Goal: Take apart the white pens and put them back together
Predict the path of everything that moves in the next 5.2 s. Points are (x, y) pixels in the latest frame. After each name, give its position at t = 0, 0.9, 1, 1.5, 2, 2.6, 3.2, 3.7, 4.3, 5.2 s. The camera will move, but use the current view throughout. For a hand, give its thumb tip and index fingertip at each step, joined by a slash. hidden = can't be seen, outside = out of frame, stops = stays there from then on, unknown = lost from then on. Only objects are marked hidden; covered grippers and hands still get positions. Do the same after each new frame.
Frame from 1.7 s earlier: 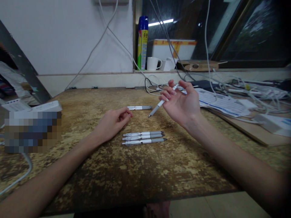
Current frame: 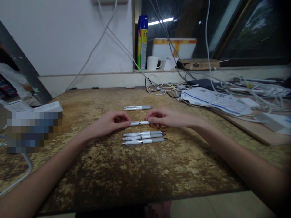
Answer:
white pen with grey grip: (140, 123) (142, 129) stops
white pen with grey grip: (138, 108) (138, 108) (138, 108) (138, 108) (139, 108) (138, 112) (132, 114) (135, 115) (135, 114) (136, 117)
left hand: (132, 124)/(131, 126) (132, 130)/(132, 130) (132, 130)/(132, 131) (132, 123)/(133, 126) (121, 115)/(124, 111) (121, 117)/(124, 113) (130, 116)/(131, 116) (132, 116)/(134, 117) (132, 112)/(129, 122) (134, 116)/(132, 122)
right hand: (147, 122)/(148, 125) (148, 130)/(147, 130) (148, 131)/(147, 131) (149, 116)/(146, 117) (155, 110)/(152, 108) (150, 112)/(152, 112) (143, 113)/(144, 117) (142, 115)/(144, 121) (145, 113)/(145, 119) (142, 116)/(142, 120)

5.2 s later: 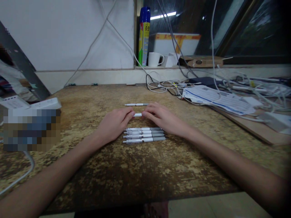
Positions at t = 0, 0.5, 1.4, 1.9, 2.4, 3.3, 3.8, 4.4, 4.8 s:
white pen with grey grip: (137, 115) (137, 115) (137, 114) (137, 115) (137, 116) (132, 111) (133, 111) (128, 107) (128, 107)
grey pen grip section: hidden hidden hidden hidden hidden (156, 103) (156, 105) (157, 109) (161, 108)
thin black ink refill: hidden hidden hidden hidden hidden (142, 107) (145, 106) (144, 103) (147, 101)
left hand: (135, 114)/(133, 120) (134, 114)/(132, 122) (135, 114)/(132, 122) (135, 113)/(131, 123) (136, 114)/(131, 124) (134, 112)/(141, 108) (135, 113)/(141, 109) (130, 109)/(134, 105) (130, 109)/(133, 107)
right hand: (143, 114)/(143, 118) (142, 118)/(142, 115) (142, 116)/(141, 115) (142, 113)/(142, 118) (142, 115)/(141, 117) (150, 103)/(149, 102) (152, 100)/(149, 107) (153, 97)/(153, 108) (157, 94)/(158, 106)

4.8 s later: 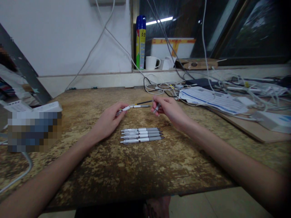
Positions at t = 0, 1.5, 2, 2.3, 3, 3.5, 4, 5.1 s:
white pen with grey grip: (126, 109) (126, 110) (126, 111) (126, 111) (125, 108) (128, 111) (131, 113) (131, 113)
thin black ink refill: (143, 103) (141, 103) (141, 102) (145, 102) (143, 102) (139, 108) (140, 111) (141, 112)
left hand: (127, 111)/(130, 109) (127, 112)/(131, 109) (129, 112)/(131, 112) (128, 113)/(131, 112) (125, 108)/(129, 111) (129, 113)/(135, 111) (134, 116)/(137, 112) (134, 115)/(137, 113)
right hand: (152, 97)/(153, 108) (146, 104)/(147, 107) (149, 97)/(150, 109) (155, 90)/(155, 110) (152, 96)/(157, 108) (147, 106)/(147, 109) (145, 112)/(145, 111) (148, 104)/(146, 114)

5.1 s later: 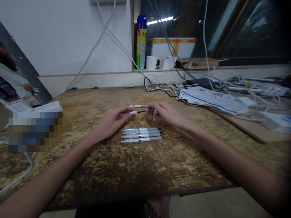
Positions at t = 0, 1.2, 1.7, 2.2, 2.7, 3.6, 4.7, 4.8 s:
grey pen grip section: (155, 114) (153, 102) (151, 104) (147, 109) hidden hidden hidden hidden
right hand: (149, 104)/(147, 113) (155, 101)/(152, 100) (150, 105)/(148, 104) (143, 112)/(143, 110) (149, 104)/(146, 103) (146, 109)/(144, 106) (144, 107)/(142, 110) (144, 107)/(142, 109)

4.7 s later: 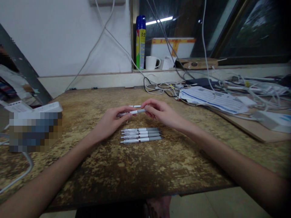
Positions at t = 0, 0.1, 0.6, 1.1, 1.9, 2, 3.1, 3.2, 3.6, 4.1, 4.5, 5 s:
white pen with grey grip: (133, 112) (134, 113) (135, 111) (125, 113) (165, 102) (166, 101) (163, 102) (163, 102) (163, 103) (164, 101) (164, 101) (162, 102)
left hand: (135, 115)/(140, 112) (135, 115)/(139, 113) (137, 114)/(136, 112) (132, 107)/(131, 114) (131, 112)/(131, 117) (130, 112)/(130, 117) (129, 114)/(129, 119) (129, 114)/(129, 119) (129, 114)/(129, 120) (130, 115)/(129, 120) (130, 115)/(130, 120) (133, 113)/(134, 112)
right hand: (144, 107)/(141, 110) (144, 107)/(141, 109) (147, 104)/(144, 108) (140, 108)/(136, 106) (177, 75)/(177, 88) (180, 74)/(178, 89) (177, 80)/(177, 84) (177, 80)/(177, 83) (178, 77)/(175, 84) (180, 74)/(176, 84) (180, 75)/(176, 84) (160, 89)/(163, 93)

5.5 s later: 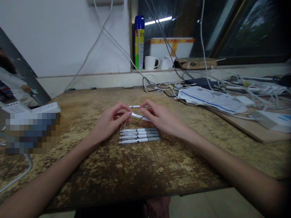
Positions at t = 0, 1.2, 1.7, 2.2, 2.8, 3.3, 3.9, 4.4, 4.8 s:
white pen with grey grip: (136, 116) (138, 130) stops
white pen with grey grip: (135, 107) (135, 107) (135, 107) (138, 106) (137, 114) (135, 114) (137, 113) stops
left hand: (132, 114)/(132, 114) (124, 125)/(128, 128) (130, 113)/(133, 112) (135, 107)/(135, 107) (129, 118)/(134, 116) (130, 115)/(131, 121) (134, 114)/(132, 120) stops
right hand: (140, 110)/(140, 113) (152, 127)/(150, 128) (153, 119)/(150, 121) (152, 108)/(149, 106) (145, 115)/(149, 123) (146, 116)/(144, 121) (143, 113)/(143, 115) (141, 115)/(142, 114) (142, 112)/(142, 116)

